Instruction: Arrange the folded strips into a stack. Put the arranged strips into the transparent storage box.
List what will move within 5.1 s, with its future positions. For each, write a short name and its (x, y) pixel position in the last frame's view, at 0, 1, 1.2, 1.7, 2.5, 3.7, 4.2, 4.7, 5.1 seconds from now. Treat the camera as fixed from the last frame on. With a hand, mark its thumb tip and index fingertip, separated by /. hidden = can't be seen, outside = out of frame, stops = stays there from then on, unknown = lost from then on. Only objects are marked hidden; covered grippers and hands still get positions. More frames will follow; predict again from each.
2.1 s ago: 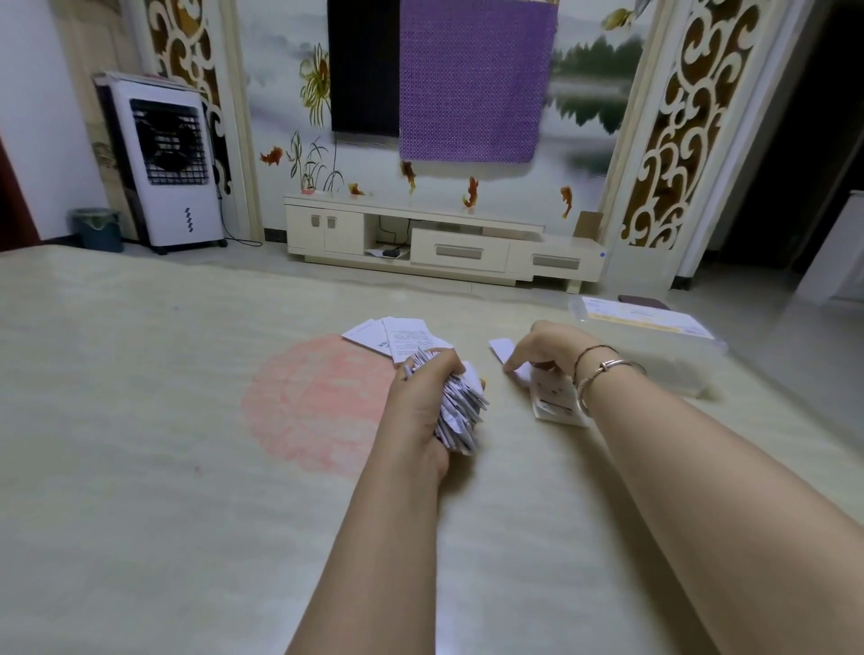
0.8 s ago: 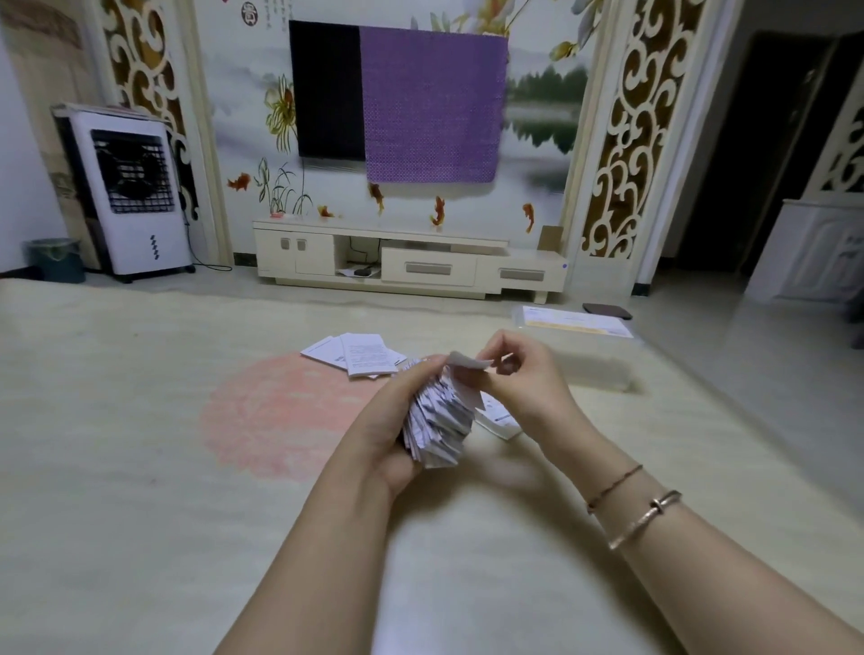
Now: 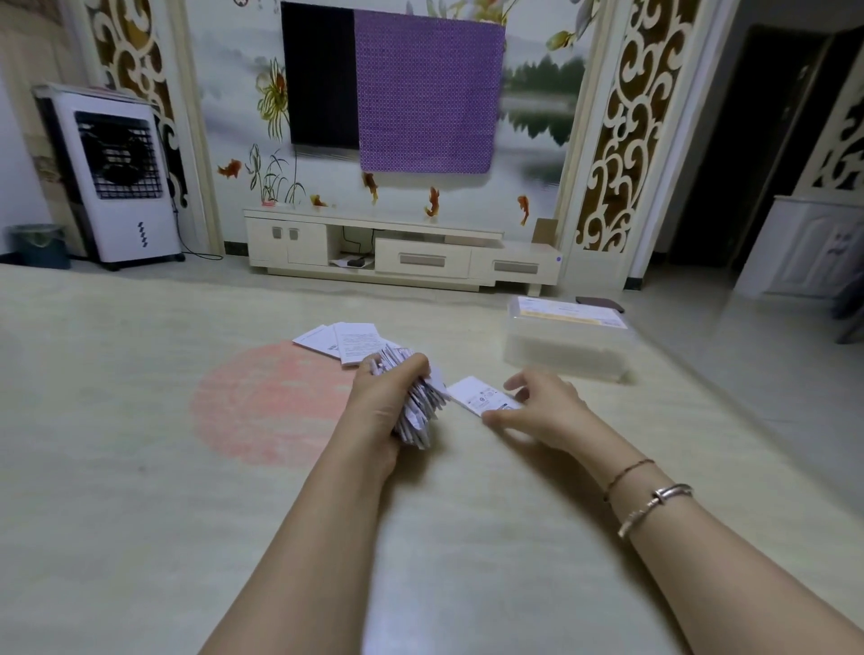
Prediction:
stack of folded paper strips: (413, 398) (443, 381) (454, 393) (512, 409) (535, 435) (524, 436) (524, 436) (488, 351) (488, 361)
left hand: (434, 367)/(424, 362) (411, 339)/(426, 357) (420, 350)/(452, 365) (480, 362)/(457, 366) (512, 372)/(512, 394) (525, 467)/(520, 393) (521, 461)/(520, 416) (500, 359)/(479, 343) (499, 373)/(479, 355)
right hand: (482, 418)/(505, 390) (447, 412)/(432, 382) (451, 435)/(434, 386) (520, 425)/(504, 416) (538, 416)/(523, 396) (538, 472)/(532, 420) (562, 482)/(537, 424) (588, 347)/(575, 314) (583, 350)/(583, 339)

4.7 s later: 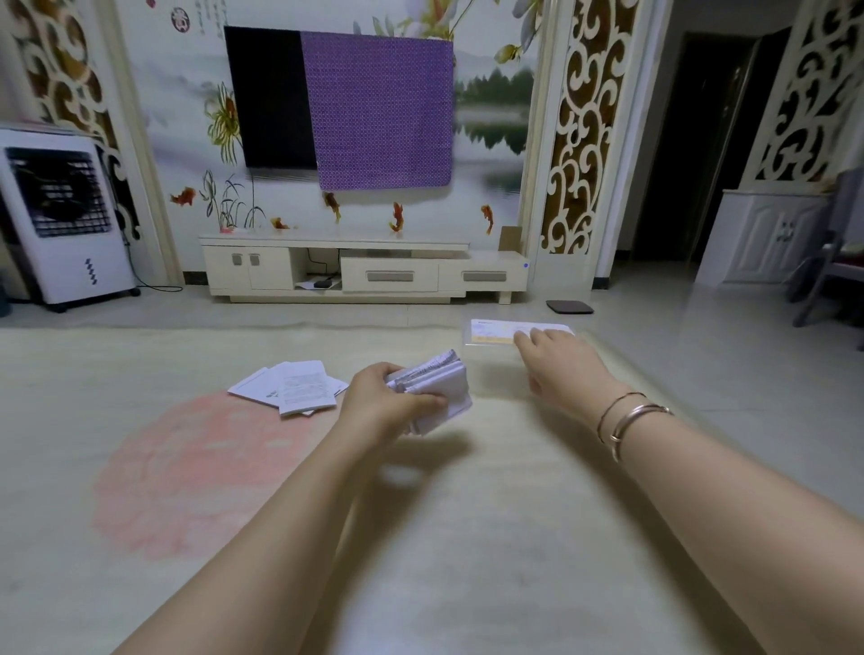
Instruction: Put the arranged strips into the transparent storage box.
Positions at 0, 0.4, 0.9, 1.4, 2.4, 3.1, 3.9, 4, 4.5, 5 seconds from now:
stack of folded paper strips: (432, 392) (432, 403) (384, 470) (413, 374) (462, 459) (451, 464) (474, 474) (476, 476) (476, 472) (484, 475)
transparent lidded storage box: (517, 358) (511, 368) (480, 470) (477, 457) (475, 488) stops
left hand: (443, 402)/(424, 382) (443, 417)/(425, 395) (379, 520)/(371, 465) (406, 398)/(400, 358) (453, 456)/(449, 394) (453, 441)/(446, 424) (509, 436)/(492, 434) (509, 430)/(489, 426) (478, 414)/(470, 425) (511, 410)/(499, 417)
right hand: (544, 370)/(529, 336) (538, 376)/(537, 363) (489, 383)/(473, 356) (502, 308)/(492, 272) (442, 450)/(465, 456) (487, 411)/(474, 440) (548, 427)/(507, 424) (548, 423)/(508, 416) (551, 402)/(516, 432) (539, 421)/(523, 441)

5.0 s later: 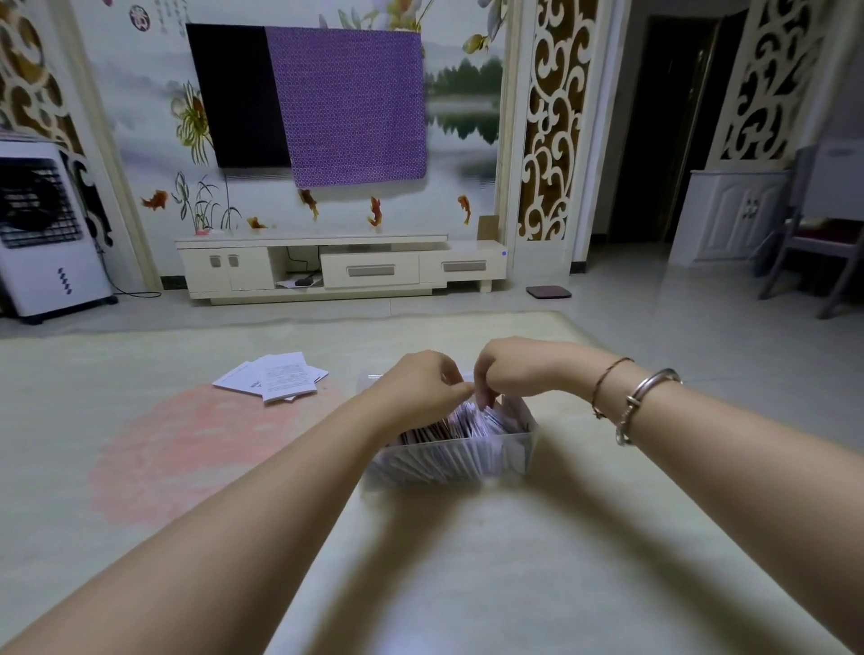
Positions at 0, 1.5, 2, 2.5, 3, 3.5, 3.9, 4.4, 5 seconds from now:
stack of folded paper strips: (452, 443) (446, 461) (446, 461) (446, 461) (446, 461) (446, 461) (446, 461) (446, 461) (451, 447)
pile of white folded leaflets: (273, 377) (284, 377) (280, 386) (229, 385) (236, 400) (430, 328) (430, 363) (446, 384) (443, 395)
left hand: (469, 380)/(460, 389) (238, 389)/(229, 366) (249, 392)/(229, 363) (152, 332)/(166, 347) (189, 342)/(183, 368) (380, 324)/(380, 307) (385, 355)/(391, 347) (397, 369)/(410, 362) (362, 378)/(358, 358)
right hand: (494, 389)/(482, 408) (274, 371)/(306, 358) (258, 380)/(293, 370) (219, 376)/(207, 366) (267, 381)/(246, 384) (465, 314)/(447, 310) (472, 347)/(456, 347) (484, 369)/(469, 372) (507, 351)/(493, 362)

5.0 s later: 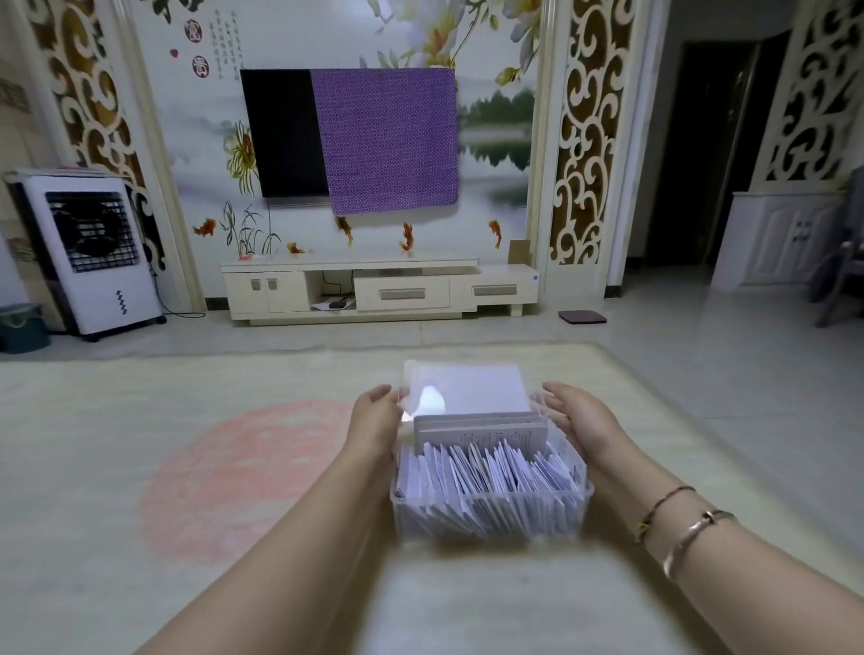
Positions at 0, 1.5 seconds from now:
stack of folded paper strips: (489, 489) (480, 388)
transparent lidded storage box: (490, 486) (480, 374)
left hand: (399, 414)/(396, 392) (438, 401)/(434, 359)
right hand: (549, 391)/(534, 401) (511, 401)/(515, 351)

